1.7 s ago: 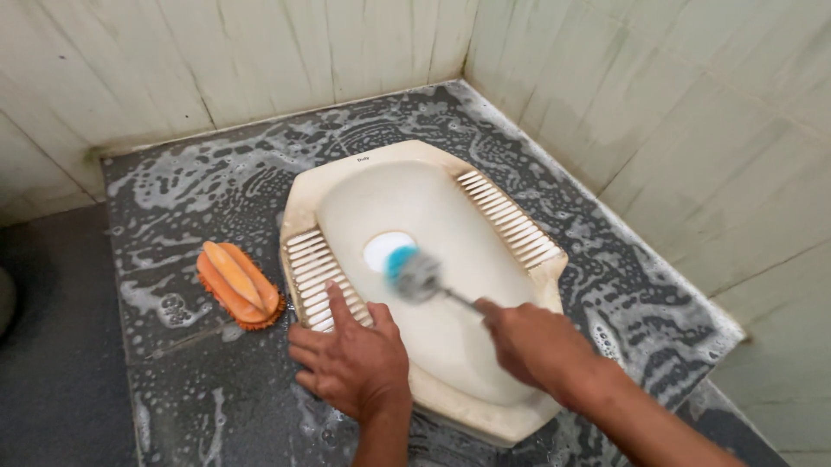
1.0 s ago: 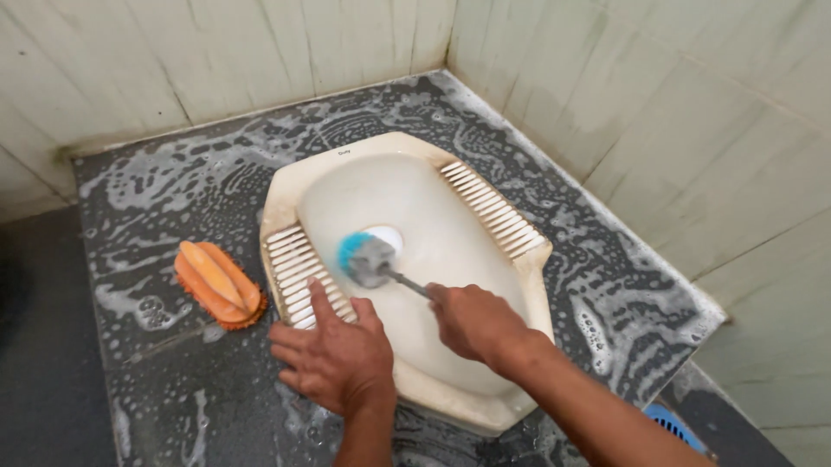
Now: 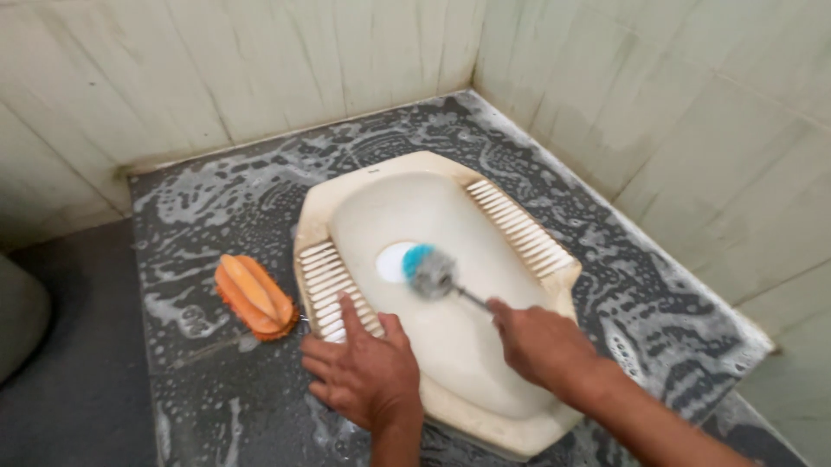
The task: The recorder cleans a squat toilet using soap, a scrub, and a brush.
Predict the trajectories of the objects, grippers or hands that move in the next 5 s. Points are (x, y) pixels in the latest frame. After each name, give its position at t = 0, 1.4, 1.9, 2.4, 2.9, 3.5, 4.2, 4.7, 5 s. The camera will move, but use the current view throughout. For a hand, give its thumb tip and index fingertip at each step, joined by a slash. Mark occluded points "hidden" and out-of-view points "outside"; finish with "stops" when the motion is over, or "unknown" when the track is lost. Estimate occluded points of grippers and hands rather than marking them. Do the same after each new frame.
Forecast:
gray toilet brush with blue bristles: (467, 294) (398, 278) (416, 247) (414, 224) (433, 245) (441, 264) (435, 261) (463, 278) (435, 267)
right hand: (508, 321)/(499, 302) (423, 302)/(417, 304) (412, 273)/(401, 269) (421, 249)/(410, 247) (449, 267)/(448, 263) (452, 283)/(456, 294) (453, 266)/(469, 268) (469, 282)/(486, 285) (452, 282)/(466, 287)

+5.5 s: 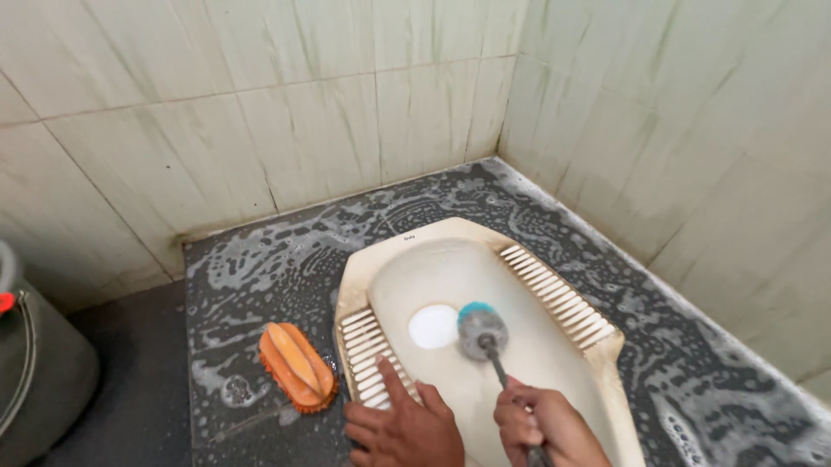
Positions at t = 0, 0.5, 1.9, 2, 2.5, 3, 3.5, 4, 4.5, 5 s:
gray toilet brush with blue bristles: (497, 366) (475, 328) (500, 362) (493, 340) (506, 386) (565, 378) (568, 368) (616, 383) (595, 336) (578, 349)
left hand: (418, 378)/(378, 353) (418, 375)/(379, 353) (422, 376)/(383, 349) (425, 382)/(383, 353) (486, 452)/(472, 433) outside outside outside outside outside
right hand: (498, 368)/(510, 382) (486, 346)/(498, 357) (505, 372)/(515, 396) (501, 365)/(509, 373) (528, 434)/(520, 409) (611, 385)/(603, 379) (619, 369)/(613, 374) (632, 377)/(632, 380) (612, 357)/(623, 350) (592, 339)/(594, 334)

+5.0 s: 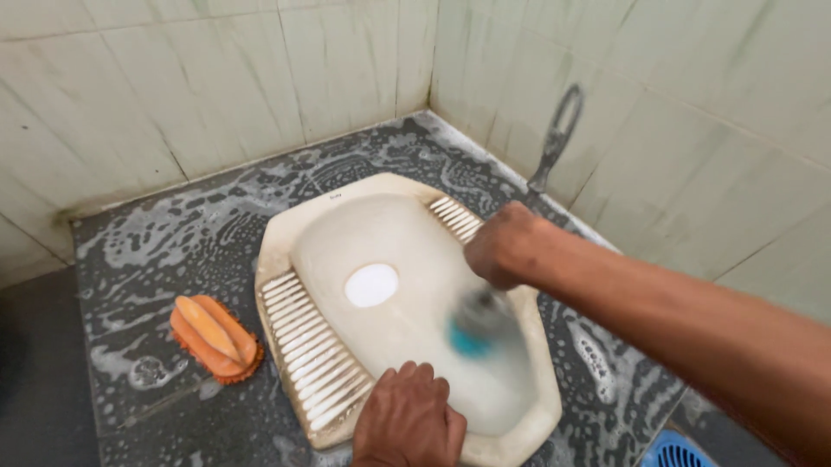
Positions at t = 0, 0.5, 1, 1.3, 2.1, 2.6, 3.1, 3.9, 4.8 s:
gray toilet brush with blue bristles: (491, 291) (440, 300) (423, 273) (424, 274) (448, 303) (424, 300) (428, 308) (396, 310) (352, 297)
left hand: (452, 414)/(435, 409) (445, 415)/(432, 407) (445, 421)/(430, 410) (445, 419)/(431, 407) (388, 384)/(380, 368) (382, 377)/(368, 357) (375, 380)/(364, 361) (365, 377)/(353, 361) (360, 368)/(325, 325)
right hand: (502, 280)/(506, 274) (473, 278)/(464, 280) (446, 275)/(446, 276) (448, 283)/(448, 280) (476, 302)/(476, 300) (451, 312)/(453, 311) (461, 318)/(459, 314) (408, 312)/(419, 315) (362, 312)/(365, 310)

